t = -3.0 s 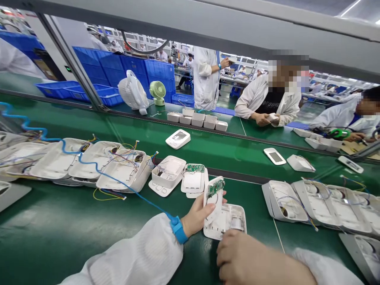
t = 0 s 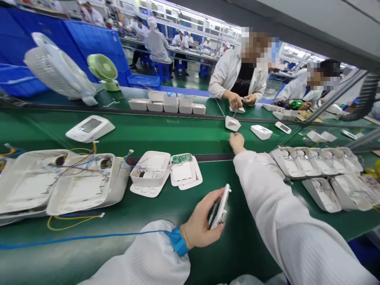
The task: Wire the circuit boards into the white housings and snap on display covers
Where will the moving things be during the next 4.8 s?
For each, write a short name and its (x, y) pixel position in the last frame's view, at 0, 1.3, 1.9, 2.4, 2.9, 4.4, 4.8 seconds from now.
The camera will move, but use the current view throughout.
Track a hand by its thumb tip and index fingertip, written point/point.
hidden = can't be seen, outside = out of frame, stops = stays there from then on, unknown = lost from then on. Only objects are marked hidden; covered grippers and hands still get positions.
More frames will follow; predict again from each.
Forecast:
white display cover with green circuit board: (220, 207) (211, 196) (212, 194) (211, 194) (205, 191) (211, 192) (211, 194)
white housing with wires: (233, 123) (239, 108) stops
white housing with wires: (267, 167) (267, 167) (267, 167) (263, 166) (231, 198) (236, 197) (236, 197)
left hand: (220, 226)/(224, 190) (216, 203)/(215, 189) (216, 203)/(217, 187) (215, 203)/(216, 186) (211, 200)/(210, 181) (214, 202)/(213, 184) (213, 204)/(213, 189)
right hand: (227, 135)/(230, 133) (196, 159)/(196, 154) (262, 182)/(269, 174) (261, 184)/(265, 184) (251, 194)/(244, 192) (226, 189)/(227, 191) (224, 190)/(224, 194)

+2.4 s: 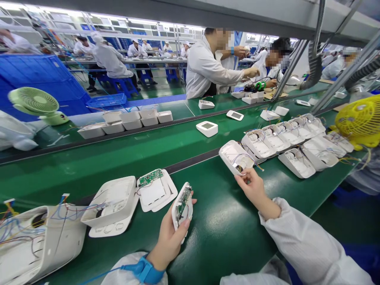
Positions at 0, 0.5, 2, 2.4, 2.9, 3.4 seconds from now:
white display cover with green circuit board: (183, 208) (173, 208) (182, 206) (184, 208) stops
white housing with wires: (236, 158) (208, 203) stops
left hand: (187, 217)/(188, 197) (180, 217)/(180, 193) (184, 217)/(185, 195) (186, 219)/(187, 200) (184, 218)/(189, 198) (185, 216)/(191, 199)
right hand: (237, 177)/(242, 175) (227, 192)/(220, 192) (196, 198)/(198, 200) (195, 200)/(196, 203) stops

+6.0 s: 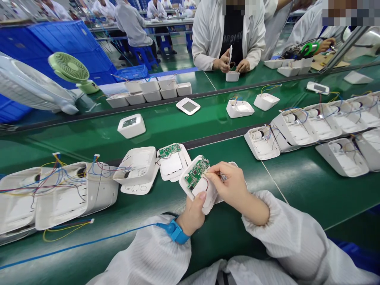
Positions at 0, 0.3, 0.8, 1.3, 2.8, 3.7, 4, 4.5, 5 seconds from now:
white display cover with green circuit board: (198, 182) (199, 184) (196, 186) (197, 184) (204, 184) (206, 186) (207, 185) (204, 184) (202, 184)
white display cover with grey screen: (188, 106) (188, 106) (175, 108) (166, 114) (169, 157) stops
white housing with wires: (239, 108) (239, 108) (239, 108) (239, 108) (199, 121) (200, 115) (262, 132) (258, 145) (258, 145)
white housing with wires: (266, 101) (266, 101) (266, 101) (266, 101) (266, 101) (266, 101) (266, 101) (266, 101) (199, 115)
left hand: (200, 190)/(204, 176) (201, 192)/(204, 177) (201, 204)/(198, 166) (199, 202)/(204, 165) (211, 199)/(208, 168) (212, 200)/(210, 170) (213, 199)/(211, 167) (211, 198)/(209, 168) (208, 198)/(206, 167)
right hand: (209, 172)/(208, 177) (210, 164)/(211, 166) (177, 113)/(185, 106) (171, 111)/(175, 107) (192, 132)/(190, 127) (196, 126)/(195, 125) (263, 148)/(262, 147) (278, 147)/(274, 142) (201, 124)/(198, 119)

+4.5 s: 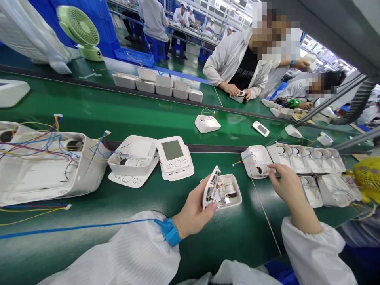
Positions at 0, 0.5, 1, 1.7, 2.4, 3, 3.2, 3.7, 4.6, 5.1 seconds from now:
white display cover with green circuit board: (211, 188) (210, 188) (211, 187) (209, 186) (223, 178) (205, 182) stops
white housing with wires: (207, 123) (195, 122) (247, 133) (264, 156) (268, 159) stops
left hand: (216, 202)/(216, 175) (216, 202)/(216, 173) (217, 201)/(217, 175) (215, 200)/(216, 178) (197, 174)/(207, 160) (215, 206)/(210, 171) (215, 201)/(213, 173) stops
right hand: (271, 170)/(267, 166) (207, 132)/(205, 127) (245, 142)/(245, 142) (257, 160)/(259, 163) (231, 165)/(230, 166) (216, 181)/(216, 180) (215, 187)/(216, 189) (211, 184)/(213, 185) (211, 183)/(210, 182) (214, 182)/(210, 183)

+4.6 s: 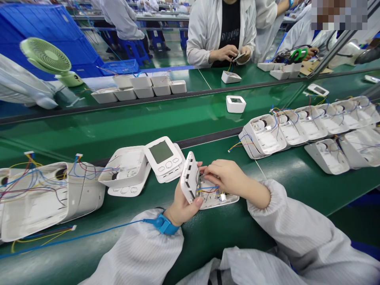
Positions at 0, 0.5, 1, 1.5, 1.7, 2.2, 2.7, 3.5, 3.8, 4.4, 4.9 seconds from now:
white display cover with green circuit board: (190, 177) (192, 176) (196, 176) (191, 176) (194, 176) (199, 177) (200, 177) (208, 181) (217, 189) (216, 187) (210, 185)
white housing with wires: (217, 194) (217, 194) (217, 194) (217, 194) (217, 194) (217, 194) (217, 194) (217, 194) (217, 194) (220, 191) (212, 177)
left hand: (202, 198)/(200, 168) (202, 197)/(202, 168) (205, 196)/(203, 166) (203, 194)/(202, 167) (206, 193)/(201, 164) (211, 196)/(201, 162) (212, 196)/(202, 162) (217, 198)/(209, 164) (219, 209)/(221, 171) (218, 199)/(215, 170) (204, 178)/(204, 175)
right hand: (204, 177)/(204, 175) (207, 175)/(204, 177) (208, 176)/(208, 179) (208, 176)/(207, 176) (218, 171)/(217, 174) (217, 171)/(214, 173) (218, 181)/(212, 184) (216, 179)/(214, 179) (226, 167)/(219, 170) (210, 164)/(206, 159) (210, 168)/(206, 154)

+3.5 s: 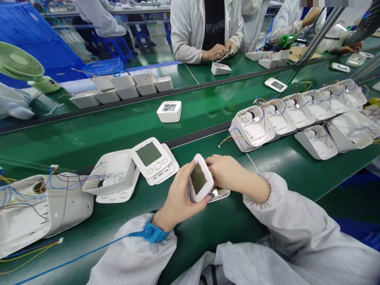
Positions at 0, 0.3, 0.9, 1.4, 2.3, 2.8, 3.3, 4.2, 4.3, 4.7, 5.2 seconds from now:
white display cover with green circuit board: (200, 178) (212, 186) (201, 190) (201, 192) (193, 183) (190, 171) (193, 180) (173, 164) (164, 163) (147, 117) (119, 125)
white housing with wires: (217, 192) (217, 192) (207, 190) (199, 177) (191, 175) (190, 169) (192, 174) (183, 164) (175, 163) (153, 121) (121, 129)
white display cover with green circuit board: (276, 85) (276, 85) (276, 85) (276, 85) (276, 85) (276, 85) (276, 85) (276, 85) (276, 85) (276, 85) (201, 100)
left hand: (207, 195)/(196, 162) (211, 206)/(210, 168) (210, 195)/(205, 168) (192, 177)/(194, 173) (185, 173)/(187, 171) (171, 170)/(176, 161) (192, 176)/(177, 159) (191, 182)/(192, 169) (192, 183)/(197, 175) (194, 185)/(200, 180) (197, 185)/(202, 184)
right hand: (207, 176)/(205, 176) (215, 163)/(208, 167) (197, 162)/(194, 157) (197, 167)/(193, 152) (194, 162)/(196, 157) (197, 165)/(194, 148) (194, 183)/(190, 164) (211, 141)/(216, 154) (209, 139)/(213, 151) (189, 128)/(188, 126) (206, 108)/(215, 96)

